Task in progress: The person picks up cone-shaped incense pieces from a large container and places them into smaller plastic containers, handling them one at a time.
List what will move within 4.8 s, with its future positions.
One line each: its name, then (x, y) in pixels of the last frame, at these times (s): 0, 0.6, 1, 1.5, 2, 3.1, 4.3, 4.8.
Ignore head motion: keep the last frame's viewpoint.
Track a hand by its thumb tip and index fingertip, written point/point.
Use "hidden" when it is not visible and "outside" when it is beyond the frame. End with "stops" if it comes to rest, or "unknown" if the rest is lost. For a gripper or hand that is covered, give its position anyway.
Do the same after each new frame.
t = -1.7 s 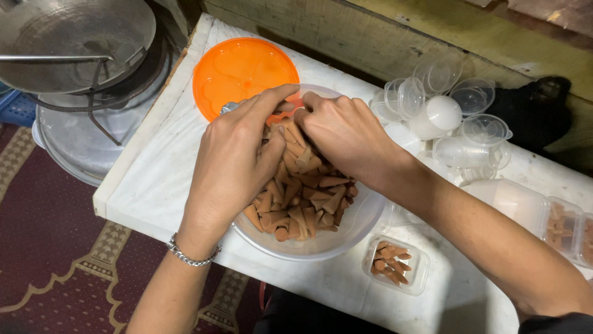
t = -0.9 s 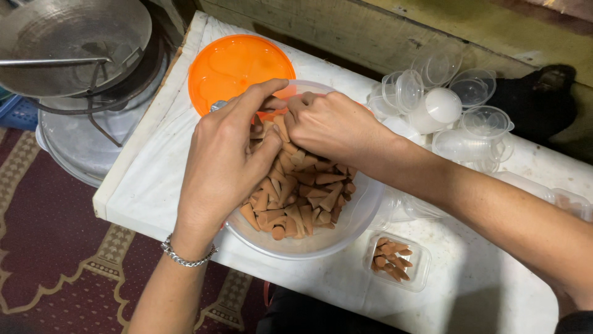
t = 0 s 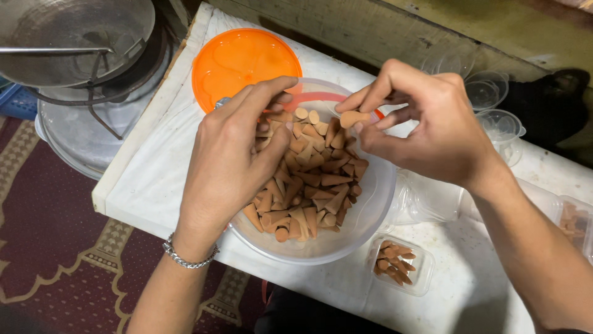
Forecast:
brown incense cone: (354, 119) (352, 116) (344, 122) (348, 121) (350, 121) (438, 171) (414, 260) (406, 263)
brown incense cone: hidden hidden hidden hidden hidden (421, 270) (392, 265) (389, 266)
left hand: (285, 122)/(294, 84) (291, 134)/(285, 140) (295, 137)/(286, 142) (315, 137)/(303, 140) (327, 130)/(312, 135) (414, 298)/(406, 274) (385, 283)/(390, 274) (385, 284)/(389, 276)
right hand: (365, 130)/(371, 115) (351, 126)/(355, 106) (342, 132)/(348, 110) (345, 129)/(353, 108) (346, 130)/(356, 109) (439, 181)/(438, 171) (415, 264)/(422, 270) (408, 264)/(414, 267)

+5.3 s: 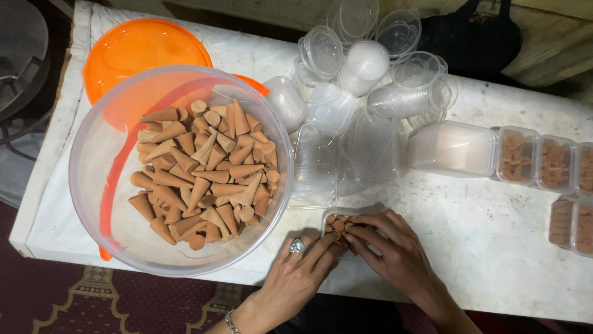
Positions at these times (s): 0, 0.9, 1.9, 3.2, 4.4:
left hand: (329, 258)/(338, 248) (323, 258)/(324, 238) (332, 251)/(326, 216) (121, 132)/(126, 136) (168, 149)/(162, 129)
right hand: (349, 237)/(349, 228) (351, 241)/(349, 230) (358, 237)/(358, 228) (191, 127)/(183, 137) (188, 128)/(219, 122)

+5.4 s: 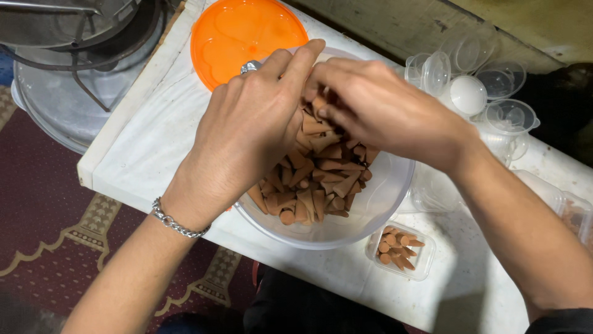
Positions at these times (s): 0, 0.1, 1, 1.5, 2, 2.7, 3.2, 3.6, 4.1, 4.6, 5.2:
brown incense cone: (320, 105) (331, 96) hidden hidden hidden hidden hidden hidden hidden hidden hidden
brown incense cone: hidden hidden hidden hidden hidden hidden hidden (337, 104) (419, 194) (450, 269) (414, 271)
left hand: (289, 102)/(316, 43) (281, 101)/(316, 45) (295, 131)/(295, 135) (281, 114)/(291, 115) (291, 110)/(290, 113) (267, 121)/(278, 126) (272, 127)/(274, 129) (314, 70)/(319, 34) (425, 200)/(434, 165) (456, 283)/(449, 240) (420, 278)/(414, 267)
right hand: (315, 102)/(321, 104) (333, 89)/(332, 81) (382, 107)/(357, 92) (335, 95)/(346, 114) (362, 108)/(360, 110) (350, 125)/(351, 139) (338, 133)/(343, 135) (343, 107)/(347, 105) (424, 208)/(425, 181) (488, 256)/(480, 262) (427, 273)/(432, 271)

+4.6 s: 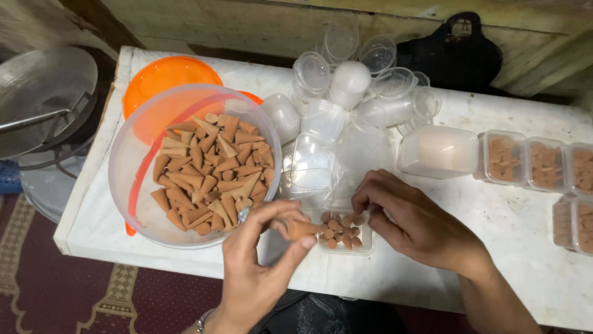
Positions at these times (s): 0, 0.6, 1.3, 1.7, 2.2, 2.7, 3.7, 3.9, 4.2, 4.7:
brown incense cone: (303, 229) (342, 245) (340, 240) (341, 240) hidden hidden hidden hidden hidden hidden
left hand: (312, 239)/(296, 206) (350, 250)/(341, 242) (351, 260)/(347, 245) (340, 255)/(334, 239) (342, 258)/(336, 237) (347, 260)/(338, 240) (339, 252)/(326, 230) (342, 253)/(330, 232) (340, 254)/(331, 230) (319, 278)/(315, 264)
right hand: (368, 210)/(363, 218) (355, 244)/(356, 240) (352, 240)/(349, 234) (348, 244)/(352, 231) (351, 242)/(346, 230) (358, 232)/(354, 223) (350, 239)/(348, 227) (349, 241)/(346, 228) (346, 243)/(345, 230) (389, 215)/(379, 208)

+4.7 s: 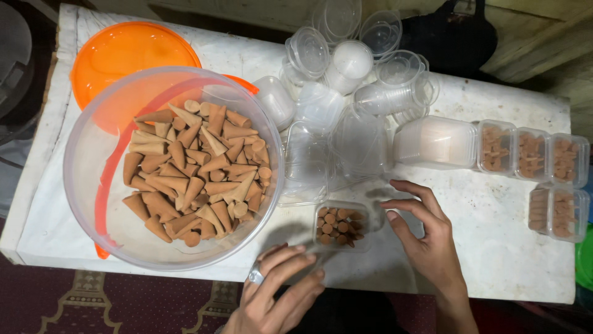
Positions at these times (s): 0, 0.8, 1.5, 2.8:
left hand: (325, 287)/(321, 274) (111, 209)/(108, 194) (158, 150)/(167, 154) (167, 150)/(165, 152)
right hand: (391, 214)/(381, 207) (271, 184)/(257, 180) (223, 163)/(226, 164) (208, 131)/(200, 119)

